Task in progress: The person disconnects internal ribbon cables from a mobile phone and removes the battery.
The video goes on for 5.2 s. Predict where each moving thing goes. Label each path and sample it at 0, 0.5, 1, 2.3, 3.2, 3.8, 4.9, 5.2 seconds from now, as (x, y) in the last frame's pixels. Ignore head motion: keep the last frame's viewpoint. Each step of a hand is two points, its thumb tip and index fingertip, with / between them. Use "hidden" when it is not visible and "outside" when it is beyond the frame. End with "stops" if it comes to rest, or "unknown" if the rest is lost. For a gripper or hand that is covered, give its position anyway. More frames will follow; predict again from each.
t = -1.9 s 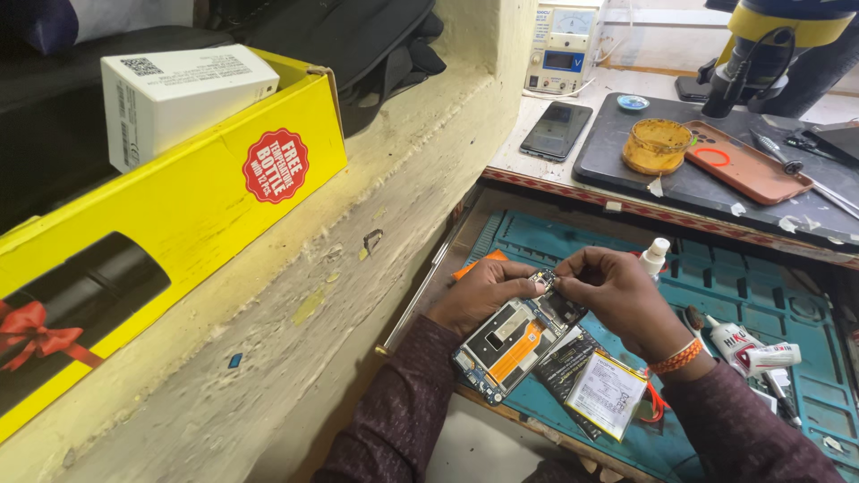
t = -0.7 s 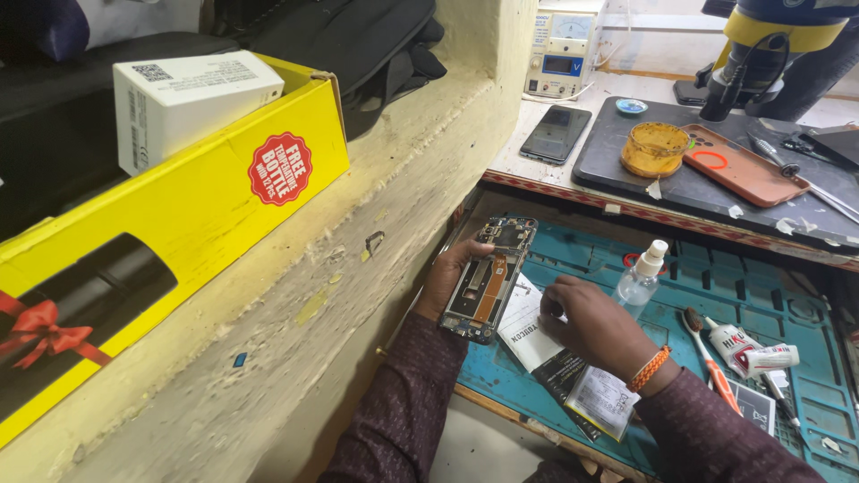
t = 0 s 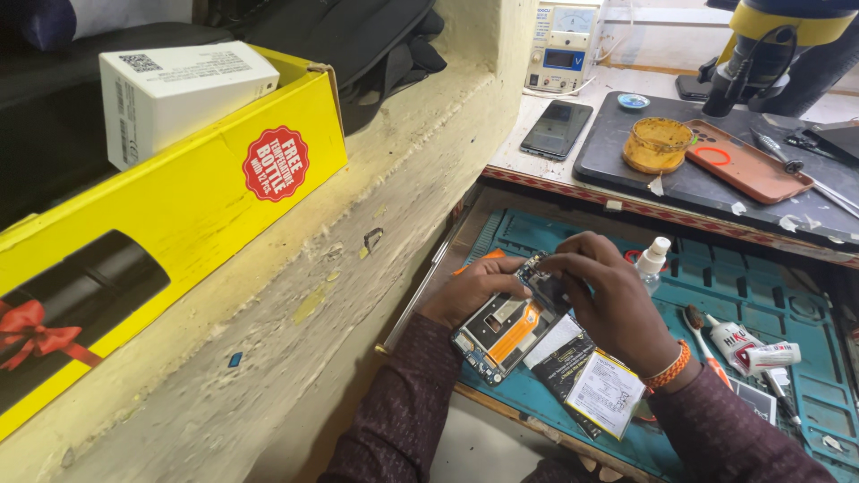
opened smartphone with exposed circuit board: (513, 321) (510, 331) (521, 329) (523, 327) (521, 331) (515, 331) (517, 321) (545, 267)
left hand: (526, 292)/(545, 276) (526, 298)/(547, 282) (519, 273)/(540, 267) (514, 264)/(527, 265) (520, 273)/(536, 278) (519, 273)/(531, 284) (475, 217)/(533, 260) (441, 217)/(526, 231)
right hand: (562, 280)/(542, 264) (541, 284)/(536, 272) (535, 281)/(536, 265) (532, 280)/(535, 263) (531, 281)/(535, 264) (529, 284)/(534, 267) (553, 282)/(539, 268) (608, 261)/(604, 249)

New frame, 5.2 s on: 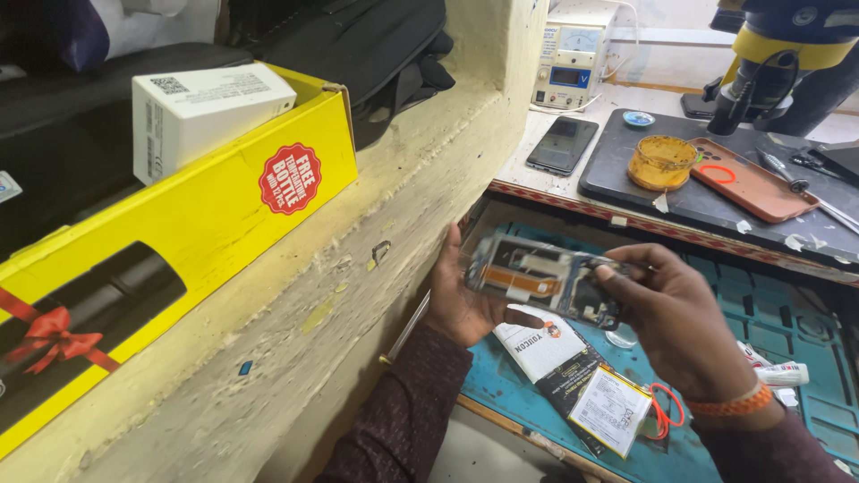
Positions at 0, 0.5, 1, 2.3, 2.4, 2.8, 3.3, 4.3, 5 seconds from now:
opened smartphone with exposed circuit board: (548, 279) (546, 286) (545, 281) (463, 291) (466, 292) (475, 298) (507, 294) (505, 302) (504, 304)
left hand: (446, 228)/(529, 243) (537, 290)/(544, 273) (543, 319)/(536, 256) (448, 313)/(466, 287) (452, 316)/(472, 279) (463, 321)/(478, 273) (508, 317)/(503, 282) (513, 322)/(501, 278) (517, 325)/(501, 275)
right hand: (610, 274)/(606, 262) (595, 304)/(582, 303) (585, 321)/(567, 310) (504, 277)/(499, 277) (498, 278)/(492, 271) (510, 298)/(513, 291) (549, 322)/(540, 317) (536, 339)/(526, 323) (534, 339)/(530, 329)

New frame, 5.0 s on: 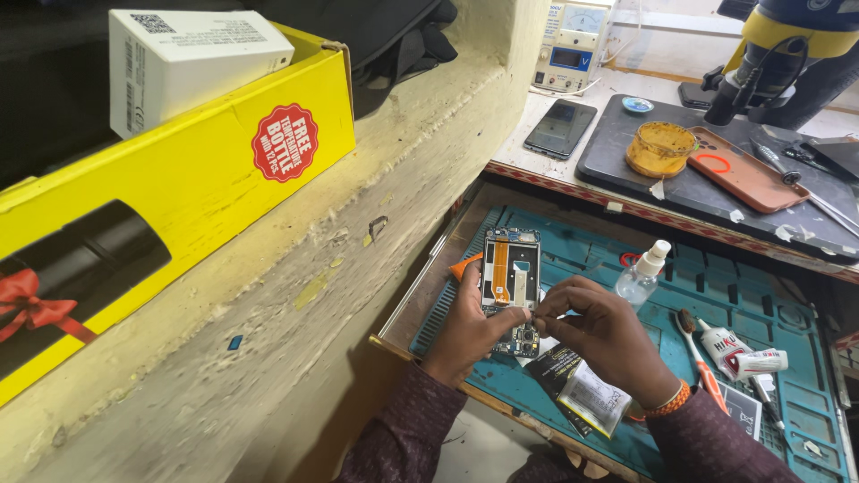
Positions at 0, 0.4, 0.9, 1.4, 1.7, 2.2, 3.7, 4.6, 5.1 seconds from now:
opened smartphone with exposed circuit board: (510, 291) (511, 291) (511, 290) (513, 289) (518, 289) (519, 289) (550, 320) (572, 373) (572, 376)
left hand: (523, 313)/(508, 260) (525, 315)/(507, 259) (528, 313)/(507, 259) (530, 317)/(508, 258) (534, 324)/(512, 261) (535, 323)/(512, 260) (540, 355)/(544, 294) (576, 364)/(570, 305) (580, 371)/(573, 310)
right hand: (539, 327)/(536, 317) (542, 328)/(535, 318) (545, 326)/(542, 314) (548, 323)/(546, 313) (548, 327)/(551, 315) (548, 328)/(547, 313) (575, 292)/(574, 261) (594, 362)/(605, 341) (587, 351)/(605, 339)

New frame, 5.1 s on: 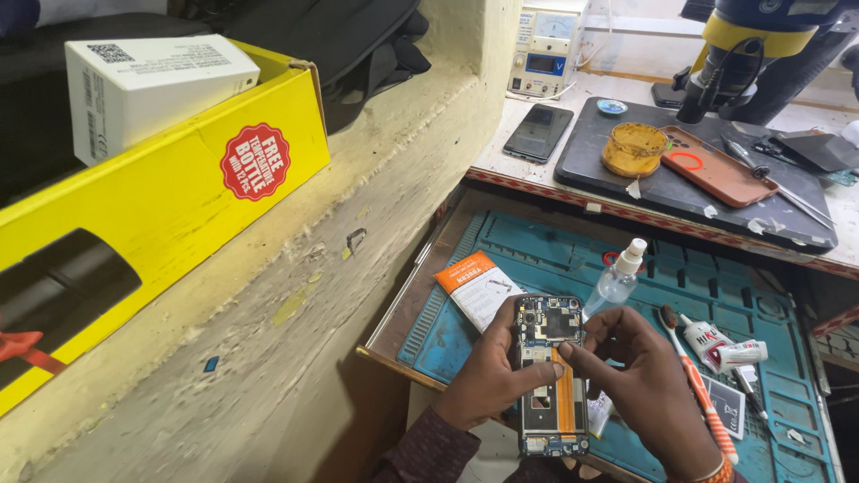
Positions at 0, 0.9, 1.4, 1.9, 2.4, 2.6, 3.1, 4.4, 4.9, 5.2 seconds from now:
opened smartphone with exposed circuit board: (552, 376) (544, 384) (545, 379) (518, 346) (511, 345) (510, 344) (512, 346) (546, 339) (551, 346) (556, 354)
white phone battery with yellow edges: (599, 411) (599, 411) (599, 411) (591, 394) (691, 398) (701, 441) (714, 459) (555, 358) (558, 364) (564, 372)
left hand: (557, 371)/(550, 310) (552, 377)/(548, 316) (550, 371)/(547, 314) (516, 332)/(512, 291) (510, 327)/(506, 291) (512, 327)/(507, 291) (515, 330)/(507, 290) (528, 340)/(522, 283) (537, 351)/(531, 293) (537, 360)/(534, 298)
right hand: (566, 350)/(583, 337) (558, 357)/(569, 347) (561, 349)/(563, 336) (588, 406)/(630, 370) (678, 351)/(636, 356) (674, 396)/(640, 413) (655, 414)/(629, 430) (560, 357)/(582, 324) (572, 353)/(575, 336) (581, 348)/(571, 347)

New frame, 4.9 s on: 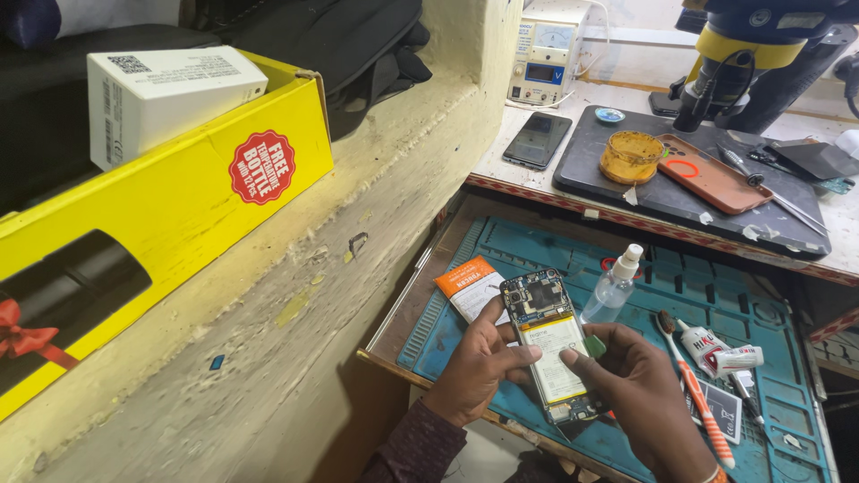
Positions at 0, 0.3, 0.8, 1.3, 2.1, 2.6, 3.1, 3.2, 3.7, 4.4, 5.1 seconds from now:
white phone battery with yellow edges: (557, 360) (563, 367) (566, 371) (558, 357) (554, 354) (557, 350) (575, 331) (569, 325) (571, 321) (571, 323) (569, 358)
left hand: (538, 351)/(532, 294) (538, 360)/(536, 299) (540, 362)/(535, 296) (538, 351)/(531, 289) (538, 349)/(524, 287) (538, 347)/(525, 289) (532, 334)/(520, 278) (534, 330)/(539, 304) (553, 353)/(558, 343) (549, 348)/(556, 343) (525, 328)/(492, 268)
right hand: (572, 354)/(576, 337) (582, 348)/(572, 348) (580, 337)/(569, 351) (566, 349)/(580, 327) (555, 350)/(565, 328) (576, 340)/(594, 338) (585, 312)/(576, 319) (593, 310)/(584, 312) (601, 298)/(582, 302) (589, 314)/(574, 319) (571, 337)/(584, 325)

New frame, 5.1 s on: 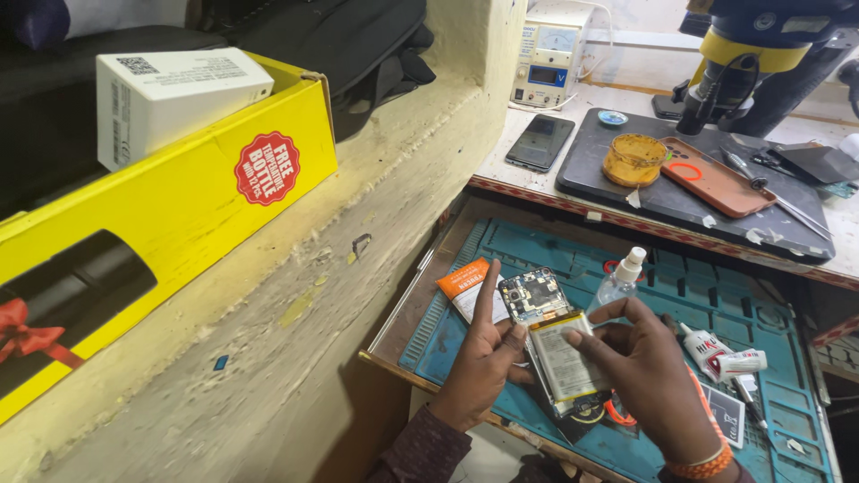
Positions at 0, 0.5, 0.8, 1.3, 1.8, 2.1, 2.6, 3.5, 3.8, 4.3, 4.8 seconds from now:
opened smartphone with exposed circuit board: (552, 341) (537, 333) (535, 336) (543, 346) (545, 353) (551, 358) stops
white phone battery with yellow edges: (568, 357) (543, 346) (543, 350) (547, 358) (549, 368) (555, 374) stops
left hand: (524, 327)/(492, 268) (508, 322)/(489, 272) (523, 331)/(496, 273) (527, 339)/(500, 273) (535, 349)/(513, 279) (545, 358)/(522, 280) (543, 356)/(517, 278) (542, 357)/(516, 278) (544, 360)/(521, 282) stops
right hand: (571, 337)/(583, 325) (543, 344)/(563, 321) (548, 338)/(561, 315) (560, 339)/(562, 321) (555, 343)/(556, 334) (566, 332)/(562, 324) (565, 326)/(571, 323) (573, 330)/(572, 320) (572, 331)/(577, 314) (569, 334)/(566, 314) (571, 336)/(564, 314)

